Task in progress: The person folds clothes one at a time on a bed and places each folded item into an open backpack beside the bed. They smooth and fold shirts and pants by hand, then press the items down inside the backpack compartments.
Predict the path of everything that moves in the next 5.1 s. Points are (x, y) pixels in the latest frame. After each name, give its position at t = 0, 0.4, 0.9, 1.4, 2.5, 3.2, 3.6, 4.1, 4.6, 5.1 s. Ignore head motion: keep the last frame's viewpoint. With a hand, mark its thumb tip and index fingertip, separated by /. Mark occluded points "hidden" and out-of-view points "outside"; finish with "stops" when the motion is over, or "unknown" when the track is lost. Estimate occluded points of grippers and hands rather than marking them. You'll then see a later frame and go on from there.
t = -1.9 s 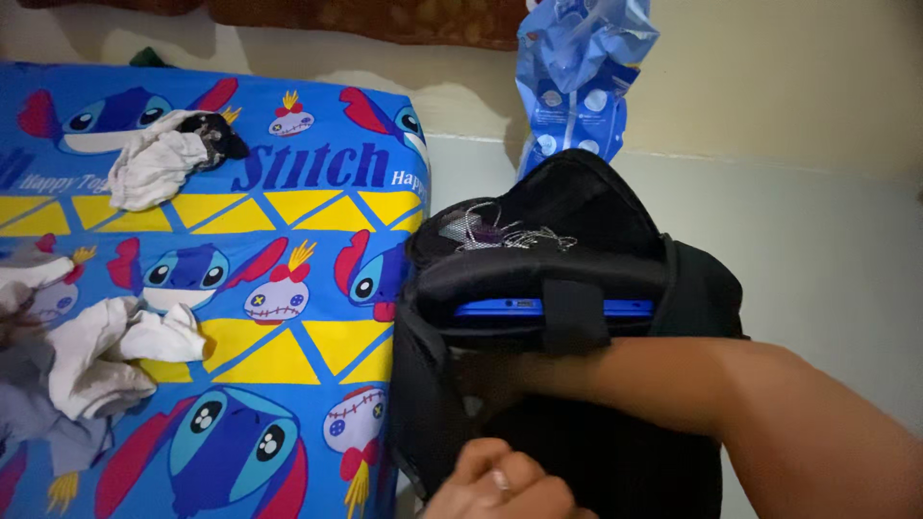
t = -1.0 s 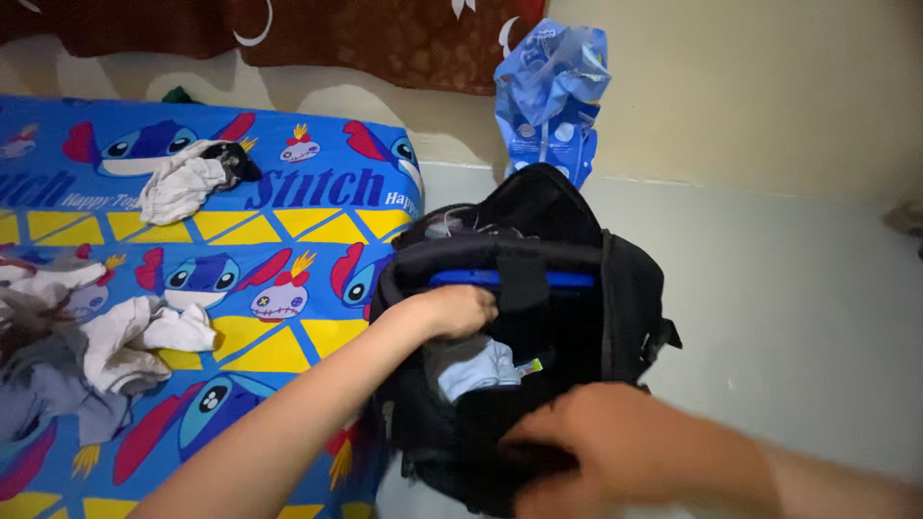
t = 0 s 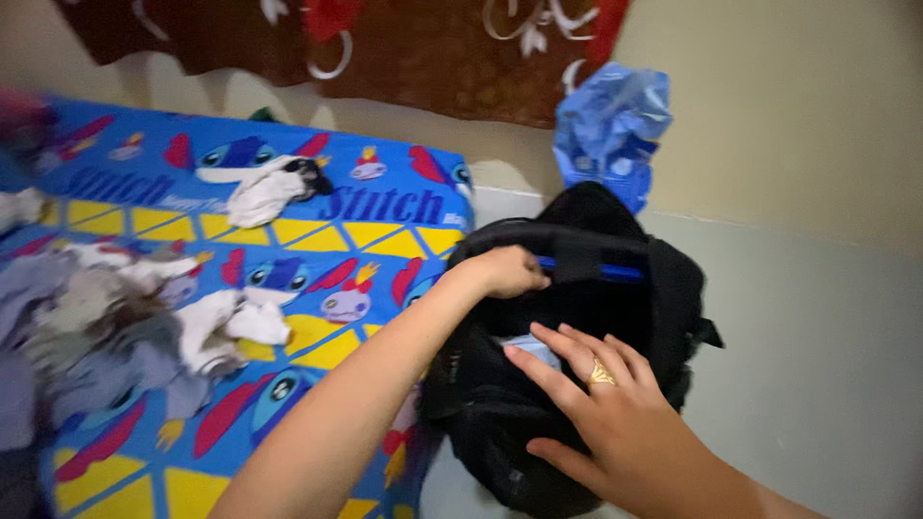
black backpack: (565, 353) (568, 332) stops
white baby pants: (228, 326) (228, 326) (238, 318) (240, 313) (199, 272) (199, 425) (245, 438) (297, 475) (282, 437) (287, 423)
left hand: (551, 285)/(541, 281) (366, 260)/(363, 247) (252, 342)/(207, 331) (244, 301)/(222, 292) (241, 402)/(256, 351) (151, 358)/(269, 346) (235, 314)/(227, 267) (348, 439)/(353, 394) (244, 446)/(286, 434) (269, 393)/(244, 411)
right hand: (533, 448)/(516, 353) (361, 428)/(339, 349) (255, 409)/(257, 363) (255, 367)/(273, 293) (186, 134)/(180, 123) (211, 449)/(161, 407) outside outside (278, 380)/(281, 369) (315, 352)/(339, 315)

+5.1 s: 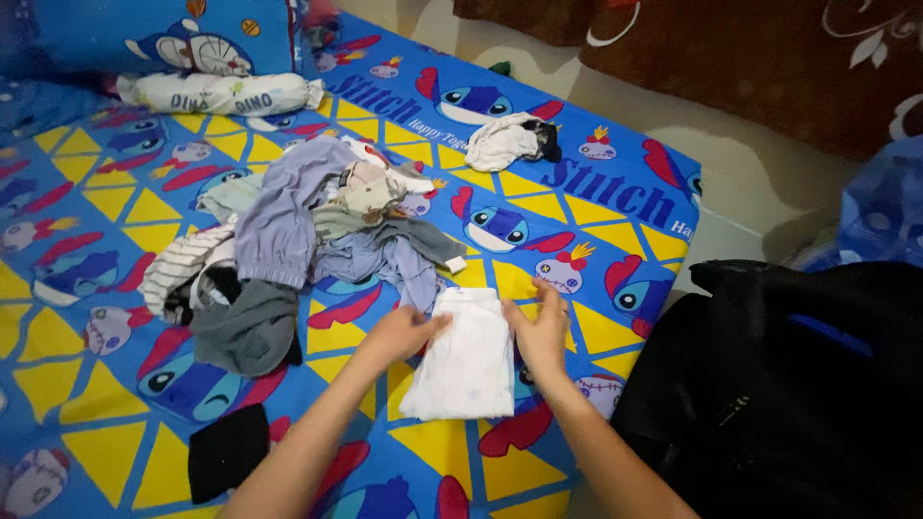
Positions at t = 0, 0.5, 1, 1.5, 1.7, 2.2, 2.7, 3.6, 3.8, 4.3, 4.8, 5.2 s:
black backpack: (779, 392) (779, 392) (779, 392) (779, 392) (779, 392) (779, 392) (779, 392) (802, 458) (810, 452) (831, 444) (822, 437) (834, 432)
white baby pants: (464, 356) (465, 354) (466, 355) (461, 353) (451, 354) (475, 330) (586, 302) outside (832, 382) (714, 399) (684, 403) (689, 422)
left hand: (453, 322)/(419, 327) (450, 291)/(433, 298) (471, 339)/(475, 307) (463, 316)/(434, 314) (472, 331)/(466, 324) (473, 322)/(481, 296) (598, 401)/(631, 331) (749, 514)/(747, 473) (744, 518)/(745, 474) outside/(747, 495) outside/(750, 510) outside
right hand: (502, 303)/(533, 278) (440, 355)/(457, 310) (472, 344)/(477, 311) (466, 376)/(512, 341) (455, 374)/(484, 336) (506, 337)/(534, 309) (615, 282)/(573, 279) outside/(901, 313) (830, 355)/(798, 326) (652, 429)/(657, 384) (665, 446)/(630, 410) (629, 409)/(616, 379)

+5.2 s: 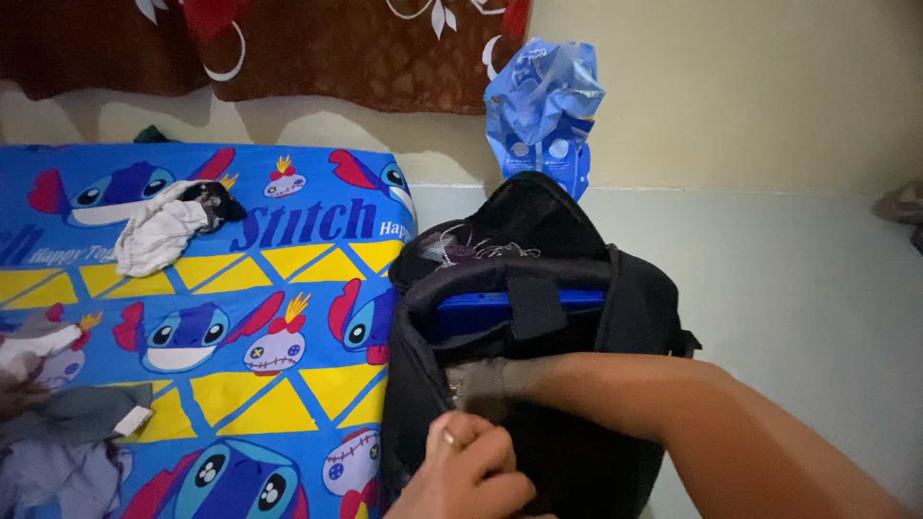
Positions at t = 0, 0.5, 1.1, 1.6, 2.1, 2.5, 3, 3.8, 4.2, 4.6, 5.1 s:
black backpack: (534, 353) (527, 363) (515, 337) (523, 350) (501, 347) stops
white baby pants: (463, 400) (466, 432) (500, 372) (500, 372) (500, 372) (500, 372) hidden hidden hidden hidden hidden
lavender shorts: outside outside outside outside outside outside outside (26, 472) (86, 401) (8, 470) (33, 487)
left hand: (529, 515)/(512, 498) (506, 354)/(508, 367) (495, 269)/(500, 274) (497, 311)/(489, 303) (311, 321)/(304, 279) (173, 401)/(136, 359) outside outside outside outside outside
right hand: (430, 411)/(413, 388) (481, 442)/(491, 422) (569, 481)/(584, 438) (523, 502)/(497, 400) (352, 479)/(317, 371) (214, 473)/(172, 392) (137, 518)/(107, 454) (29, 423)/outside (198, 249)/(130, 275) (112, 375)/(111, 338) (136, 269)/(127, 251)

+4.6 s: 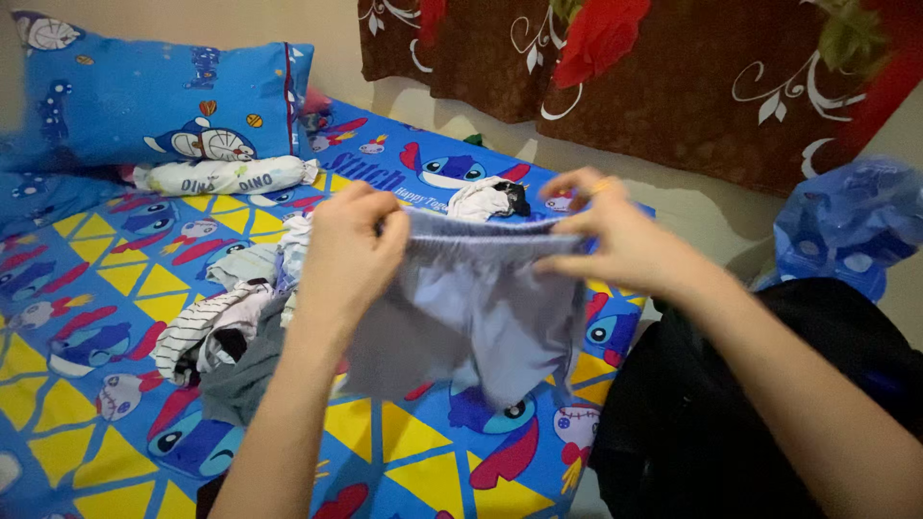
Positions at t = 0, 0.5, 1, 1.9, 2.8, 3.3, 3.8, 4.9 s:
lavender shorts: (469, 303) (495, 316) (498, 311) (519, 277) (529, 235) (501, 415) (504, 361) (497, 375)
left hand: (397, 218)/(405, 217) (423, 268)/(417, 244) (409, 241)/(391, 239) (507, 242)/(526, 215) (490, 256)/(488, 224) outside/(485, 486) (492, 347)/(482, 345) (497, 377)/(477, 333)
right hand: (540, 279)/(540, 258) (598, 226)/(580, 214) (603, 233)/(601, 213) (509, 234)/(543, 216) (573, 254)/(570, 225) (546, 511)/(532, 487) (531, 335)/(537, 329) (499, 354)/(519, 323)

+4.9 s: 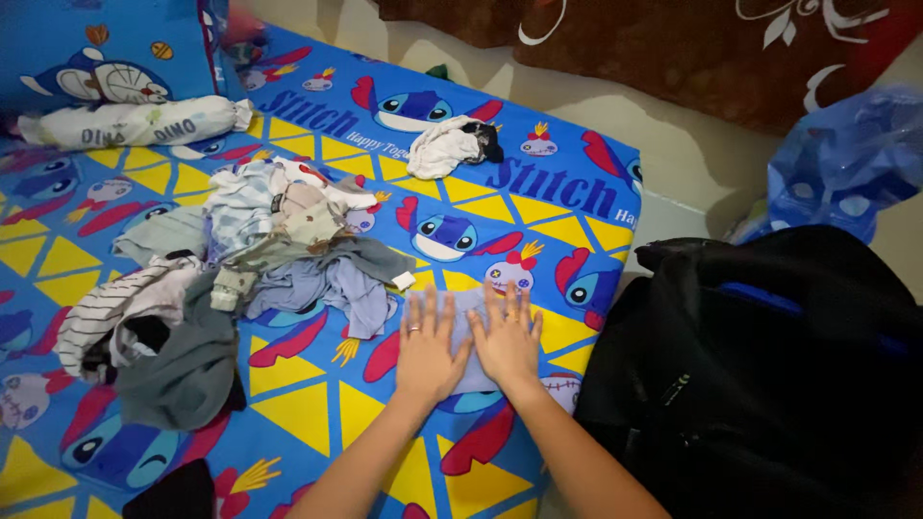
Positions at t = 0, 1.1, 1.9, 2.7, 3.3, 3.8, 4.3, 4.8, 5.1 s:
black backpack: (757, 375) (757, 375) (789, 439) (817, 439) (806, 423) (804, 423) (809, 430) (807, 449) (804, 443)
lavender shorts: (469, 339) (586, 303) outside (703, 412) (655, 416) (635, 410) (656, 423) (690, 428) (760, 426)
left hand: (469, 340)/(446, 294) (554, 290)/(582, 224) outside/(684, 447) outside/(685, 483) outside outside/(704, 516) (681, 518)/(682, 476) (647, 492)/(653, 423) (639, 356)/(598, 334)
right hand: (471, 315)/(491, 281) (638, 304)/(593, 213) outside/(862, 293) (670, 393)/(657, 355) (645, 456)/(613, 425) (624, 441)/(595, 408) (676, 436)/(613, 423) (714, 468)/(651, 413) outside/(782, 506)

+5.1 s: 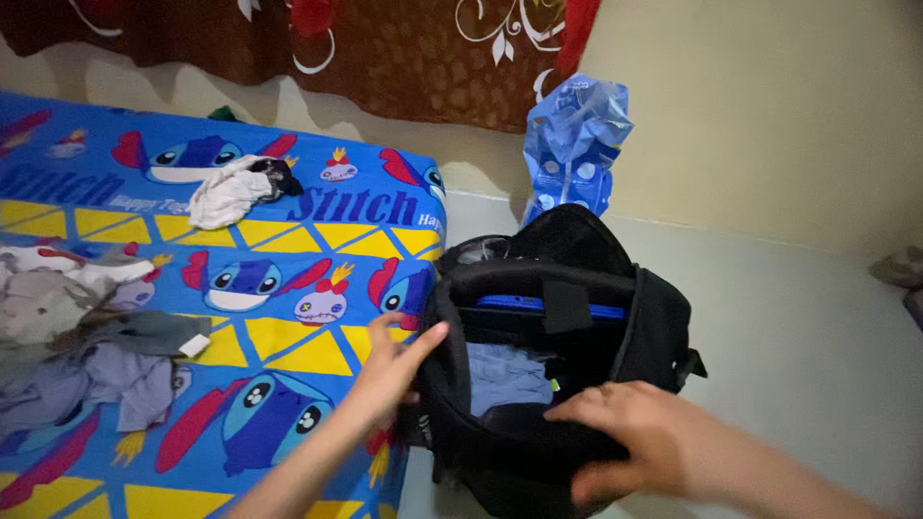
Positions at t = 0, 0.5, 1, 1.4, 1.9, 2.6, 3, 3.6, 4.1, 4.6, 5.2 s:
black backpack: (555, 360) (550, 346) (442, 354) stops
dark gray shirt: outside outside outside outside outside outside outside (38, 419) (60, 339) (249, 439) (198, 493)
left hand: (437, 335)/(411, 328) (452, 278)/(449, 251) (427, 286)/(407, 272) (298, 342)/(264, 307) outside outside outside outside (19, 357)/outside (203, 517)/(164, 502) outside
right hand: (587, 479)/(556, 415) (588, 457)/(559, 411) (492, 439)/(474, 345) (368, 404)/(330, 326) (216, 441)/(188, 378) (168, 325)/(94, 417) (220, 236)/(167, 246) (285, 193)/(293, 158) (386, 289)/(377, 270) (389, 456)/(387, 433) (369, 502)/(353, 459)

